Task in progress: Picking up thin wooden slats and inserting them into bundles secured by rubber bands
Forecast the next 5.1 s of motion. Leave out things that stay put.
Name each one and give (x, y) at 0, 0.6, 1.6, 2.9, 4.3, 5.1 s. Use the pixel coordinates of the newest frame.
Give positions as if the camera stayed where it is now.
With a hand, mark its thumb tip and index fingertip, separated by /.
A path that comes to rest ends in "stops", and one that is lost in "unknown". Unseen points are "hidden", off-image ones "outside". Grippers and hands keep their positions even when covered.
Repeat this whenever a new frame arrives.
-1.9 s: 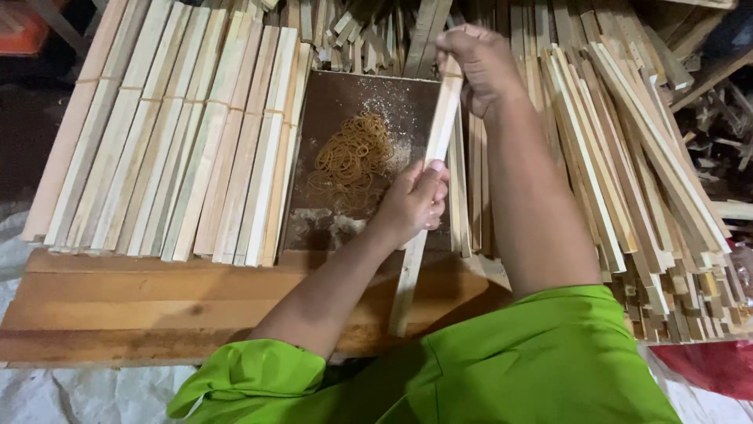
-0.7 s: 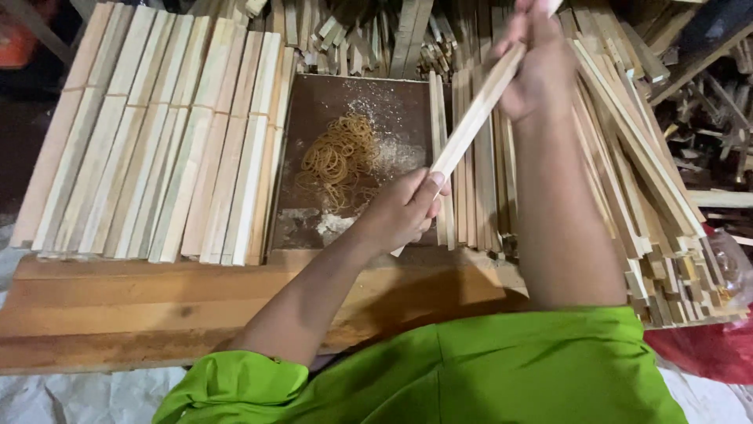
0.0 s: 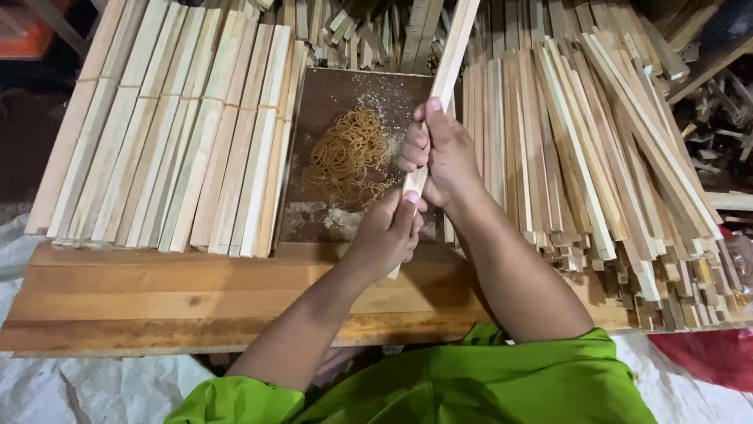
banded pair of pale wooden slats: (432, 127) (417, 132) (369, 119) (245, 141) (225, 136) (225, 136)
left hand: (409, 193)/(424, 206) (404, 187)/(419, 201) (353, 175)/(377, 188) (208, 247)/(174, 225) (441, 170)/(431, 169) (418, 162)/(421, 153)
right hand: (440, 99)/(418, 116) (418, 112)/(405, 107) (351, 76)/(358, 80) (229, 92)/(237, 78) (422, 221)/(438, 193) (408, 274)/(430, 204)

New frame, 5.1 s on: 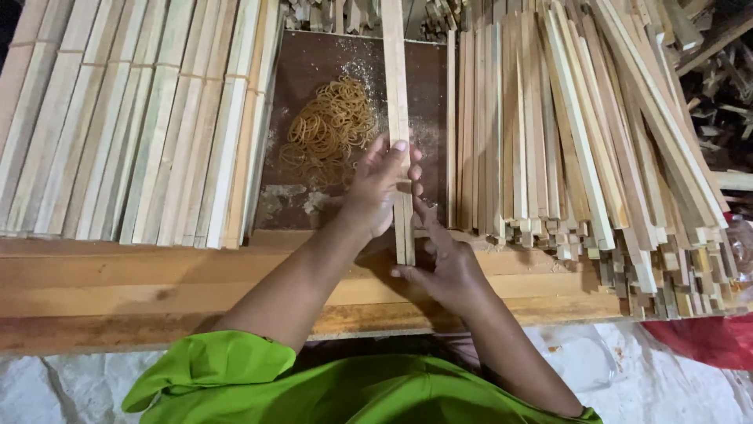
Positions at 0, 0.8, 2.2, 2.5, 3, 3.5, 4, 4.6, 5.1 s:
pair of light tan wooden slats: (399, 127) (409, 121) (353, 138) (356, 142) (347, 131) (349, 127) (405, 151) (354, 136) (387, 141)
tan rubber band: hidden hidden (371, 130) (386, 121) (376, 123) (384, 102) outside (359, 41) (391, 21)
left hand: (404, 145)/(408, 133) (414, 146)/(419, 131) (367, 136)/(361, 129) (374, 137)/(372, 137) (366, 120)/(370, 132) (367, 116)/(372, 128) (409, 147)/(417, 172) (352, 113)/(374, 134) (391, 137)/(403, 162)
right hand: (392, 267)/(416, 192) (397, 252)/(394, 232) (382, 132)/(370, 130) (403, 101)/(395, 115) (387, 114)/(383, 124) (386, 111)/(375, 77) outside outside outside

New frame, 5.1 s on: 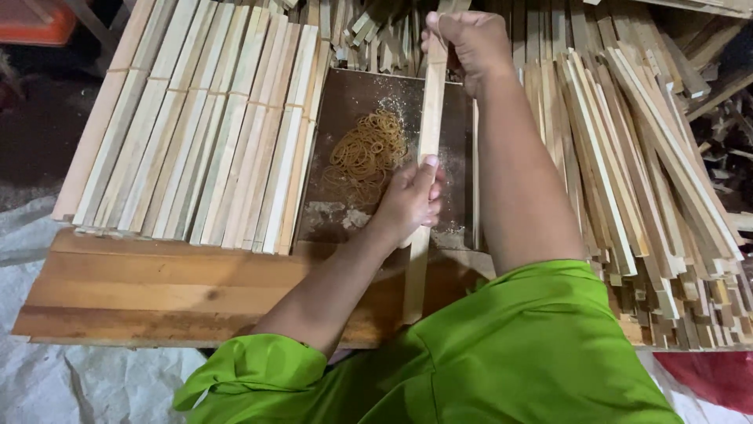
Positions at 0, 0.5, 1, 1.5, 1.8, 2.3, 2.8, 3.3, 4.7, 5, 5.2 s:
pair of light tan wooden slats: (427, 163) (419, 158) (470, 150) (462, 150) (448, 144) (432, 137) (333, 120) (277, 133) stops
tan rubber band: (437, 61) (450, 74) (464, 87) (479, 101) (456, 109) (435, 102) (330, 78) (284, 97) stops
left hand: (431, 159)/(440, 182) (423, 149)/(433, 173) (459, 180)/(470, 200) (457, 175)/(466, 195) (447, 166)/(454, 185) (435, 155)/(442, 173) (337, 246)/(312, 207) (270, 238)/(251, 220) (456, 228)/(454, 226) (468, 207)/(467, 204) (467, 196)/(458, 195)
right hand: (426, 18)/(431, 26) (412, 82)/(404, 97) (533, 21)/(513, 38) (502, 48)/(471, 52) (462, 94)/(437, 103) (437, 110)/(440, 106) (329, 85)/(340, 75) (279, 100)/(290, 93) (477, 235)/(488, 234) (477, 246)/(484, 239) (460, 235)/(470, 237)

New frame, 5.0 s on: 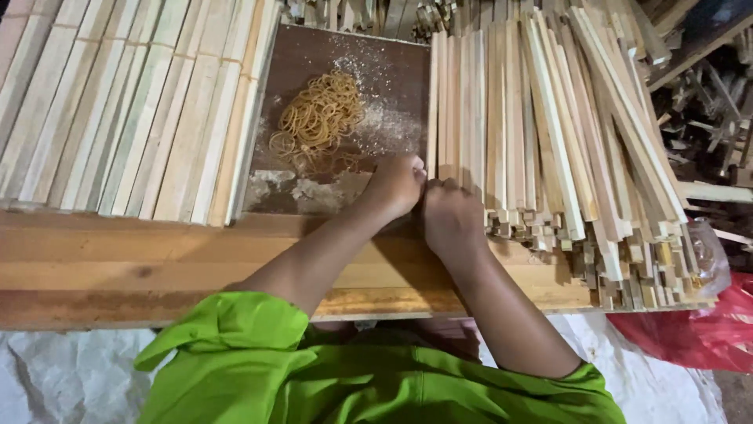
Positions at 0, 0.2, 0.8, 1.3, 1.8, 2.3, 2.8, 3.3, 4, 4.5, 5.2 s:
pair of pinkish wooden slats: (434, 118) (423, 122) (415, 131) (423, 113) (391, 118) (353, 122) (362, 116) (361, 107) (320, 112) (319, 105) (360, 109)
tan rubber band: hidden hidden hidden hidden hidden hidden hidden hidden hidden (358, 100) (386, 87)
left hand: (421, 180)/(422, 178) (420, 169)/(412, 168) (406, 153)/(401, 155) (426, 147)/(423, 137) (403, 121)/(415, 119) (351, 93)/(374, 107) (359, 104)/(380, 121) (352, 95)/(376, 114) (314, 80)/(337, 98) (337, 95)/(336, 103) (381, 119)/(377, 116)
right hand: (431, 220)/(439, 213) (411, 210)/(421, 212) (440, 198)/(450, 192) (413, 197)/(426, 177) (393, 220)/(403, 192) (372, 258)/(386, 188) (380, 249)/(388, 196) (372, 250)/(384, 194) (393, 164)/(374, 151) (366, 110)/(360, 117) (415, 73)/(399, 56)

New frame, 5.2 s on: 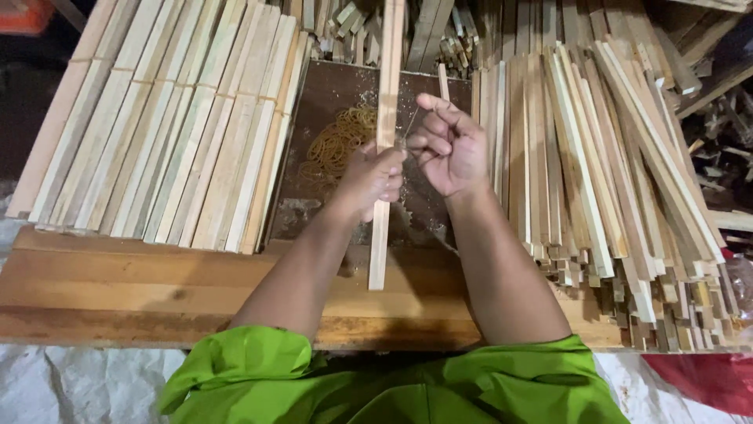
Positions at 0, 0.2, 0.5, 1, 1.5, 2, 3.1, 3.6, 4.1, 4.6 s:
pair of pinkish wooden slats: (386, 141) (396, 159) (406, 179) (357, 164) (369, 176) (388, 184) (373, 174) (404, 138) (402, 139) (398, 136)
tan rubber band: (412, 122) (453, 88) (458, 35) (376, 69) (385, 110) (409, 38) hidden hidden (402, 125) (398, 121)
left hand: (406, 152)/(402, 148) (393, 161)/(417, 166) (405, 188)/(424, 199) (364, 157)/(381, 170) (376, 165)/(387, 176) (392, 181)/(404, 197) (383, 174)/(393, 190) (397, 186)/(410, 201) stops
right hand: (440, 110)/(425, 94) (447, 84)/(453, 59) (445, 41)/(451, 27) (404, 96)/(406, 88) (435, 97)/(432, 111) (407, 46)/(421, 30) (373, 124)/(358, 142) (424, 74)/(398, 89) (408, 110)/(383, 125) (404, 117)/(384, 123)

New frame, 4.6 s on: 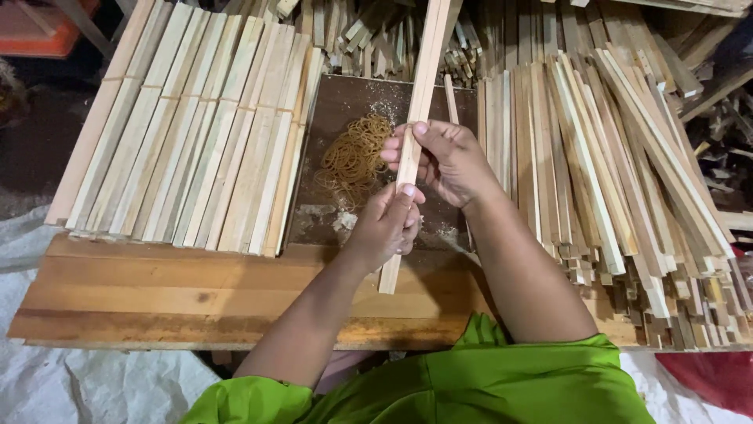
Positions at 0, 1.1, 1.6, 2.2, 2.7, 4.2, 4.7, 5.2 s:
pair of pinkish wooden slats: (413, 141) (146, 127) (116, 116) (121, 102) stops
thin pink wooden slat: (453, 112) (453, 112) (453, 112) (453, 112) (465, 157) (446, 172) (440, 170) (447, 167)
thin beige wooden slat: hidden hidden hidden hidden hidden (528, 145) (443, 160) (452, 163)
tan rubber band: (413, 127) (139, 84) (126, 83) (113, 81) (113, 81) hidden hidden hidden
left hand: (411, 186)/(423, 200) (113, 237)/(94, 220) (80, 200)/(66, 189) (107, 182)/(41, 161) (455, 213)/(449, 196) (455, 212)/(450, 195) (446, 194)/(445, 176) (453, 188)/(454, 168)
right hand: (419, 123)/(399, 130) (151, 78)/(162, 29) (113, 78)/(130, 81) (296, 96)/(299, 94) (466, 214)/(472, 206) (548, 234)/(561, 236) (460, 271)/(466, 265) (441, 275)/(456, 238)

